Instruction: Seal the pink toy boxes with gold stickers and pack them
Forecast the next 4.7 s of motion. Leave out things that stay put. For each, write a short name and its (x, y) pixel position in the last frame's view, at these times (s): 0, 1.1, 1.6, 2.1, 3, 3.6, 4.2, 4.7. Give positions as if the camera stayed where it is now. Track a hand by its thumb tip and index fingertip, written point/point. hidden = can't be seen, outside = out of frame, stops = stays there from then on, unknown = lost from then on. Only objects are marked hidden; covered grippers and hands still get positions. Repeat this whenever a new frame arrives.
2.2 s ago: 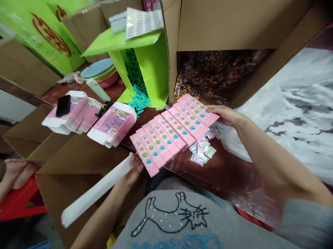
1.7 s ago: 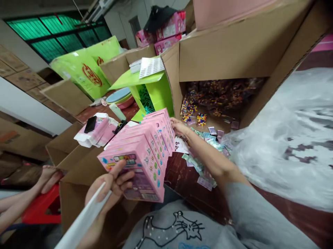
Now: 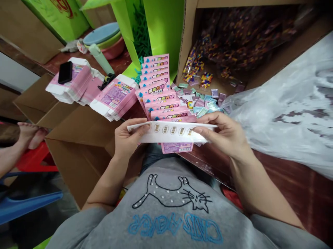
folded white sheet of gold stickers: (171, 132) (168, 133) (162, 137) (155, 139) (155, 140) (153, 135) (150, 123) (151, 123)
left hand: (149, 126)/(143, 121) (146, 126)/(141, 126) (141, 127)/(135, 130) (134, 129)/(129, 133) (135, 128)/(130, 133) (132, 123)/(129, 127) (133, 117)/(131, 120) (132, 114)/(130, 117)
right hand: (194, 130)/(196, 122) (193, 124)/(196, 127) (203, 123)/(194, 124) (189, 134)/(188, 131) (179, 123)/(178, 124) (168, 114)/(172, 114) (164, 110)/(165, 112) (161, 105)/(163, 105)

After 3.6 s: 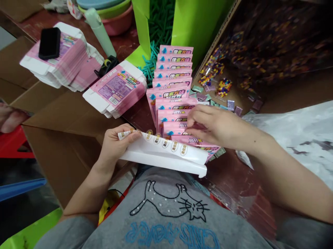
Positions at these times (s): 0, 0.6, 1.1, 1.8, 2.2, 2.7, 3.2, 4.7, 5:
folded white sheet of gold stickers: (164, 152) (166, 142) (164, 137) (164, 128) (164, 117) (160, 110) (163, 110) (171, 94) (171, 95)
left hand: (139, 133)/(135, 138) (141, 125)/(137, 128) (140, 121)/(136, 125) (142, 113)/(138, 117) (145, 107)/(142, 107) (139, 102)/(140, 104) (136, 99)/(139, 110) (143, 76)/(146, 93) (144, 77)/(143, 95)
right hand: (188, 131)/(191, 130) (190, 132)/(190, 134) (178, 115)/(178, 114) (173, 102)/(174, 100) (169, 104)/(170, 109) (162, 97)/(167, 105) (163, 84)/(164, 88) (167, 76)/(171, 71) (167, 71)/(173, 77)

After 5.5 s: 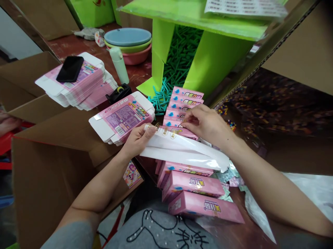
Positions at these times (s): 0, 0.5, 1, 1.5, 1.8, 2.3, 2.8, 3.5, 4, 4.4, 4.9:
folded white sheet of gold stickers: (183, 149) (185, 143) (186, 135) (194, 136) (195, 135) (198, 135) (199, 128) (199, 125) (193, 122) (189, 118) (191, 118)
left hand: (157, 127)/(153, 138) (162, 119)/(156, 133) (162, 111)/(156, 126) (170, 107)/(158, 121) (170, 105)/(158, 120) (175, 106)/(166, 117) (178, 102)/(170, 112) (175, 108)/(175, 108) (176, 103)/(173, 109) (173, 105)/(174, 103) (180, 104)/(174, 111)
right hand: (183, 123)/(184, 119) (183, 129)/(179, 126) (183, 114)/(186, 108) (183, 114)/(181, 116) (184, 105)/(189, 107) (184, 103)/(182, 106) (186, 96)/(190, 97) (180, 102)/(180, 109) (177, 108)/(185, 114) (178, 107)/(182, 112) (174, 102)/(175, 106)

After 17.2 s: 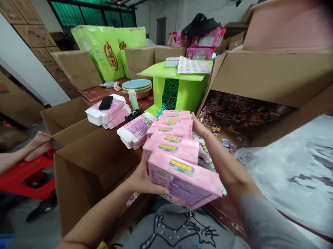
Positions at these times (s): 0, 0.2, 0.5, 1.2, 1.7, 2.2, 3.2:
stack of pink toy boxes: (174, 149) (186, 141) stops
white sheet of gold stickers: (194, 66) (194, 66) (194, 66) (194, 66) (200, 63) (203, 41) (214, 139)
left hand: (167, 198)/(155, 143) (185, 182)/(163, 140) (190, 183)/(165, 152) (171, 120)/(163, 103) (188, 70)/(189, 70) (192, 40)/(188, 41) (180, 133)/(177, 133)

